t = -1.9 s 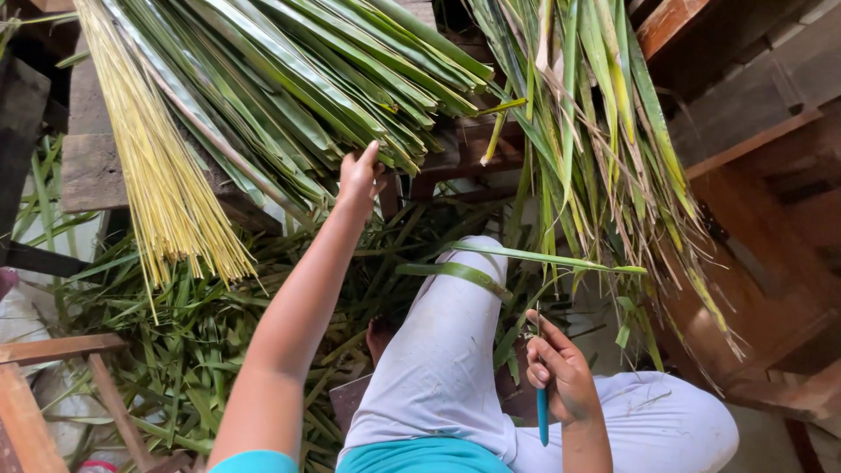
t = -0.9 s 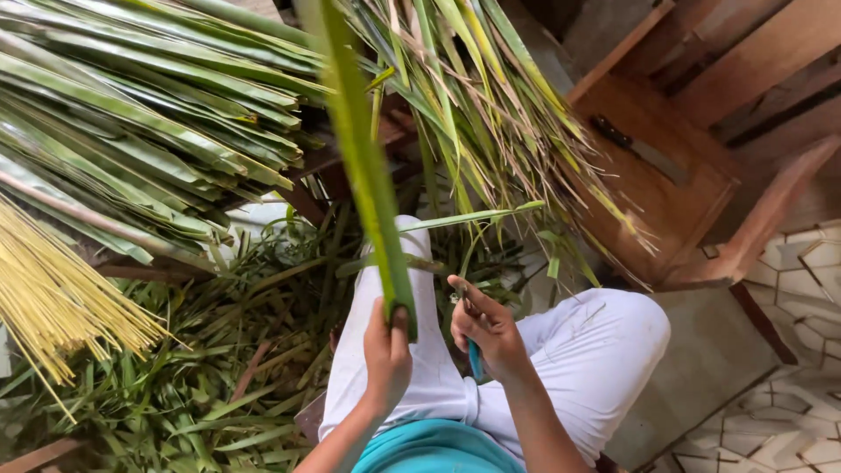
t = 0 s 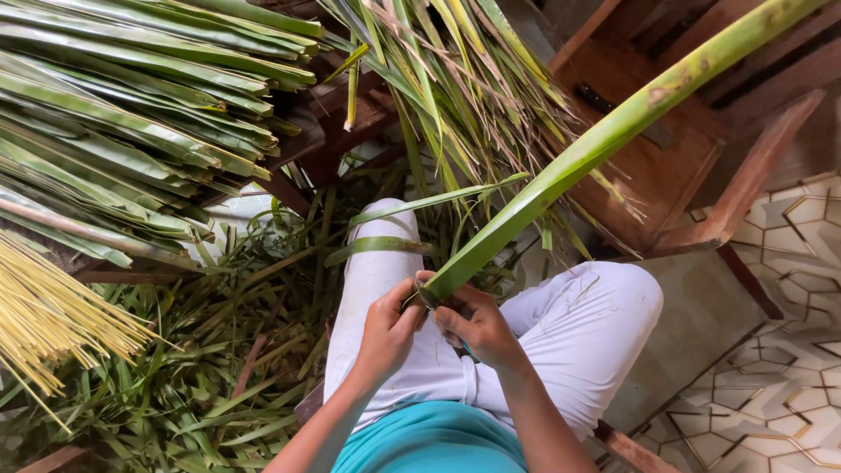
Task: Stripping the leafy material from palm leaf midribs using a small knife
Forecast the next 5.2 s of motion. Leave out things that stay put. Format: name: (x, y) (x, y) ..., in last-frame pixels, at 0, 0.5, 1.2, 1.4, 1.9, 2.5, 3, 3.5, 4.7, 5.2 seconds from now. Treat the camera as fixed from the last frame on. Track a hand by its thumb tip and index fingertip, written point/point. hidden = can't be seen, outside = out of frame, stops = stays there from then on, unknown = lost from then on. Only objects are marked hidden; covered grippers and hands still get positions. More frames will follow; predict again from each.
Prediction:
small knife with teal handle: (436, 307) (439, 308) (447, 308) (450, 301) (476, 322) (503, 296) (497, 290) (479, 310) (484, 304) (488, 304)
long green palm leaflet with midrib: (598, 142) (596, 148) (614, 165) (578, 159) (539, 162) (535, 187) (531, 203) (524, 195) (489, 234) (484, 239)
left hand: (428, 305)/(432, 316) (425, 300)/(429, 303) (435, 301)/(431, 321) (436, 292)/(436, 315) (436, 295)/(434, 319) (407, 332)/(414, 316) (409, 323)/(423, 315) (442, 308)/(445, 279) (396, 325)/(417, 276) (399, 315)/(413, 310)
right hand: (433, 307)/(428, 311) (444, 313)/(428, 289) (448, 301)/(430, 281) (450, 295)/(439, 271) (456, 296)/(450, 278) (499, 263)/(502, 235) (497, 264)/(498, 243) (474, 267)/(479, 257) (485, 269)/(489, 237) (490, 265)/(499, 240)

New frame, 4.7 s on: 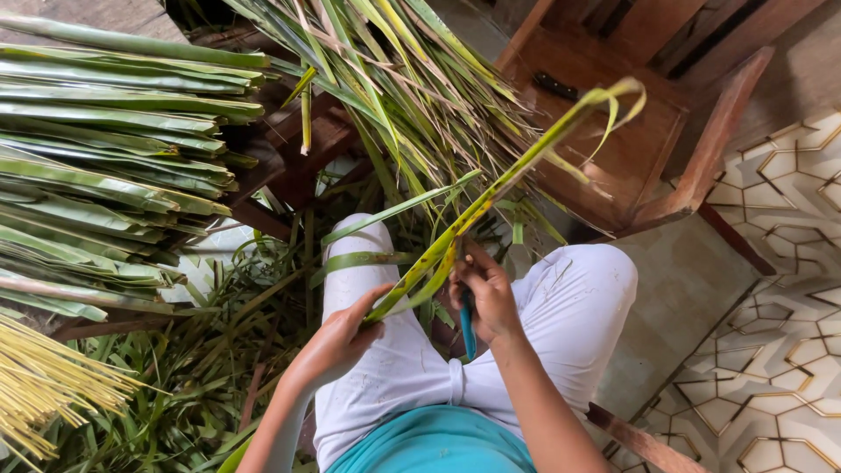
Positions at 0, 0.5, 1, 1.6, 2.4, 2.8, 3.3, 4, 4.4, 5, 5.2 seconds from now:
small knife with teal handle: (464, 302) (469, 302) (449, 311) (485, 280) (470, 284) (456, 291) (488, 284) (456, 295) (449, 306) (443, 323) (440, 322)
long green palm leaflet with midrib: (453, 234) (450, 240) (435, 243) (419, 280) (398, 283) (351, 267) (341, 261) (339, 257) (374, 255) (402, 269) (402, 271)
yellow-green leaf strip with brown spots: hidden hidden hidden hidden hidden (433, 244) (448, 234) (356, 289) stops
left hand: (378, 335)/(392, 284) (380, 325)/(394, 318) (417, 299)/(418, 261) (385, 336)/(383, 327) (396, 295)/(396, 299) (383, 279)/(367, 254) (370, 264)/(366, 242) (373, 234)/(363, 236) (380, 262)/(386, 261) (413, 283)/(412, 276) (404, 278)/(402, 279)
right hand: (460, 267)/(460, 236) (466, 263)/(471, 238) (443, 270)/(447, 245) (487, 238)/(489, 212) (473, 237)/(474, 225) (454, 251)/(464, 251) (489, 250)/(487, 247) (456, 253)/(447, 249) (435, 273)/(424, 251) (423, 285)/(418, 270) (421, 286)/(411, 257)

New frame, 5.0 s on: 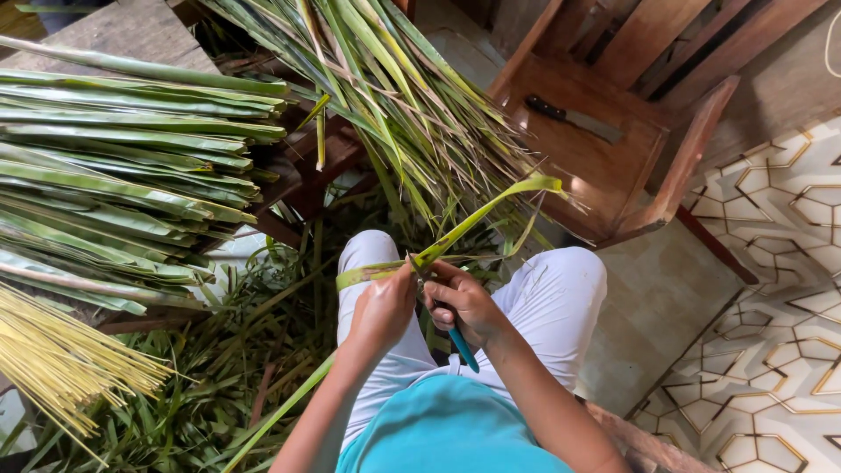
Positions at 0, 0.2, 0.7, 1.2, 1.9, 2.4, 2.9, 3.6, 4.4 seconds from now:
small knife with teal handle: (444, 318) (441, 316) (446, 319) (454, 307) (439, 276) (436, 277) (432, 277) (432, 275) (435, 269)
long green palm leaflet with midrib: (407, 269) (407, 270) (413, 275) (421, 267) (416, 240) (418, 248) (423, 259) (419, 271) (422, 269)
left hand: (417, 281)/(416, 275) (409, 277)/(407, 279) (414, 287)/(415, 280) (422, 277)/(416, 281) (431, 256)/(423, 273) (418, 262)/(418, 270) (420, 277)/(420, 274) (412, 279)/(416, 282) (420, 283)/(422, 279)
right hand: (426, 284)/(421, 270) (424, 284)/(415, 258) (425, 291)/(422, 249) (435, 285)/(428, 243) (428, 294)/(431, 242) (433, 288)/(432, 241) (437, 284)/(430, 245) (435, 278)/(425, 264) (439, 273)/(426, 258)

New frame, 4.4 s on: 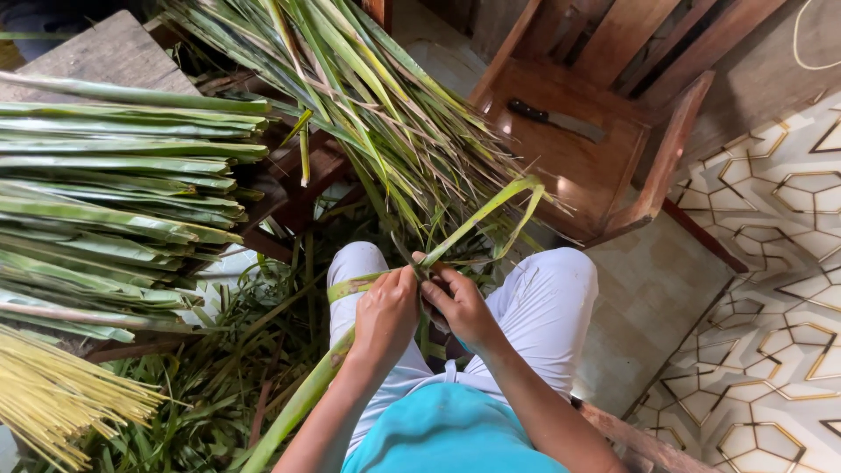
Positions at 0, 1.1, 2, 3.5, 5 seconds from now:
small knife with teal handle: (423, 276) (429, 270) (473, 285) (461, 303) (479, 294)
long green palm leaflet with midrib: (410, 276) (431, 262) (412, 284) (431, 266) (421, 276)
left hand: (409, 290)/(410, 286) (420, 281)/(418, 278) (410, 301)/(417, 284) (425, 275)/(431, 264) (419, 290)/(421, 285)
right hand: (427, 280)/(414, 265) (431, 281)/(422, 280) (466, 255)/(457, 230) (442, 271)/(435, 259) (461, 257)/(451, 231)

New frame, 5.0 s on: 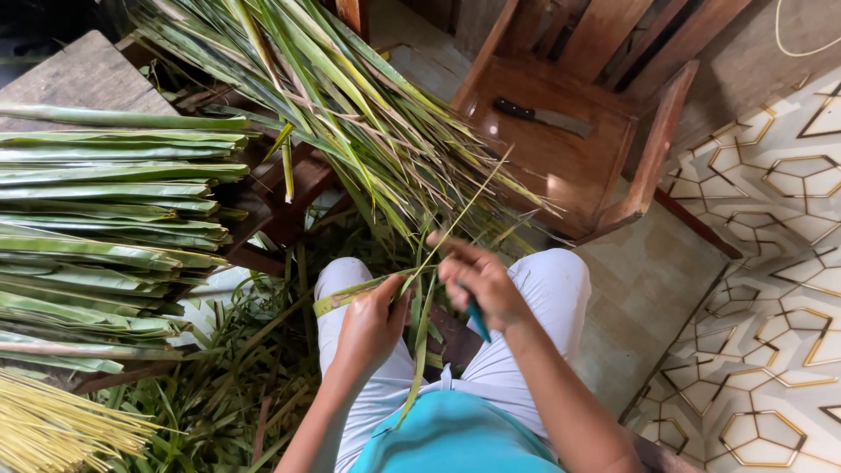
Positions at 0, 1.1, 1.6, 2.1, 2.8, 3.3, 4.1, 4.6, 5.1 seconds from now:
small knife with teal handle: (467, 297) (478, 282) (458, 304) (497, 269) (460, 303) (520, 243) (435, 345) (462, 294) (458, 334)
long green palm leaflet with midrib: (407, 282) (396, 291) (392, 298) (376, 335) (377, 323) (349, 343) (362, 336) (348, 308) (305, 294)
yellow-green leaf strip with brown spots: (368, 286) (368, 286) (368, 286) (368, 286) (368, 286) (368, 286) (368, 286) (368, 286) (406, 241)
left hand: (406, 297)/(409, 292) (388, 313)/(397, 290) (398, 306)/(398, 322) (372, 347)/(382, 353) (381, 333)/(394, 347) (355, 353)/(371, 365) (369, 344)/(386, 348) (359, 320)/(355, 296) (343, 249)/(348, 233)
right hand: (446, 262)/(436, 235) (465, 245)/(454, 224) (438, 274)/(425, 249) (487, 241)/(474, 215) (442, 280)/(423, 250) (520, 222)/(512, 189) (416, 341)/(413, 337) (447, 299)/(453, 293) (433, 326)/(432, 332)

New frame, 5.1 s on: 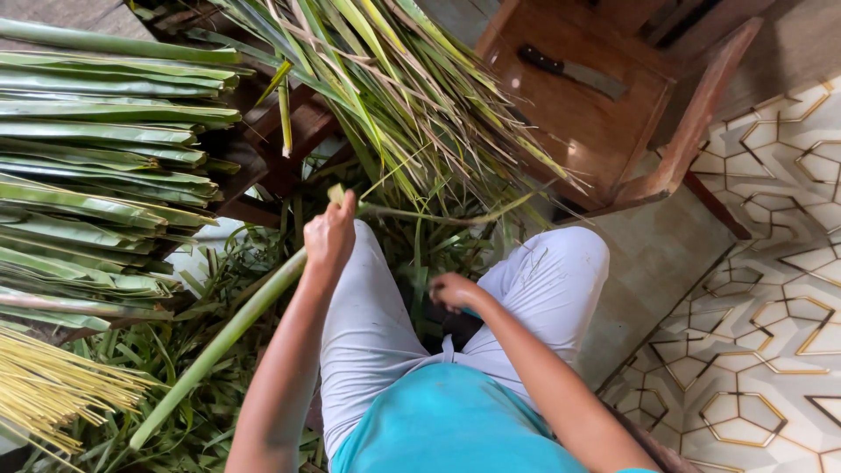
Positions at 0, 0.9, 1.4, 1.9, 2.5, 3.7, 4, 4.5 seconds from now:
small knife with teal handle: (460, 305) (471, 277) (475, 277) (460, 296) (455, 291) (461, 299) (452, 288) (491, 267)
long green palm leaflet with midrib: (302, 260) (398, 257) (432, 249) (417, 224) (451, 229) (445, 236) (467, 228) (438, 253)
left hand: (343, 214)/(349, 196) (405, 272)/(392, 263) (405, 310)/(404, 283) (414, 275)/(383, 244) (435, 282)/(419, 239) (418, 264)/(424, 287) (426, 261)/(430, 277) (418, 275)/(416, 300)
right hand: (434, 295)/(433, 301) (451, 242)/(446, 214) (457, 240)/(444, 214) (444, 261)/(428, 223) (437, 260)/(435, 262) (449, 286)/(428, 264) (439, 279)/(434, 281) (483, 234)/(476, 222)

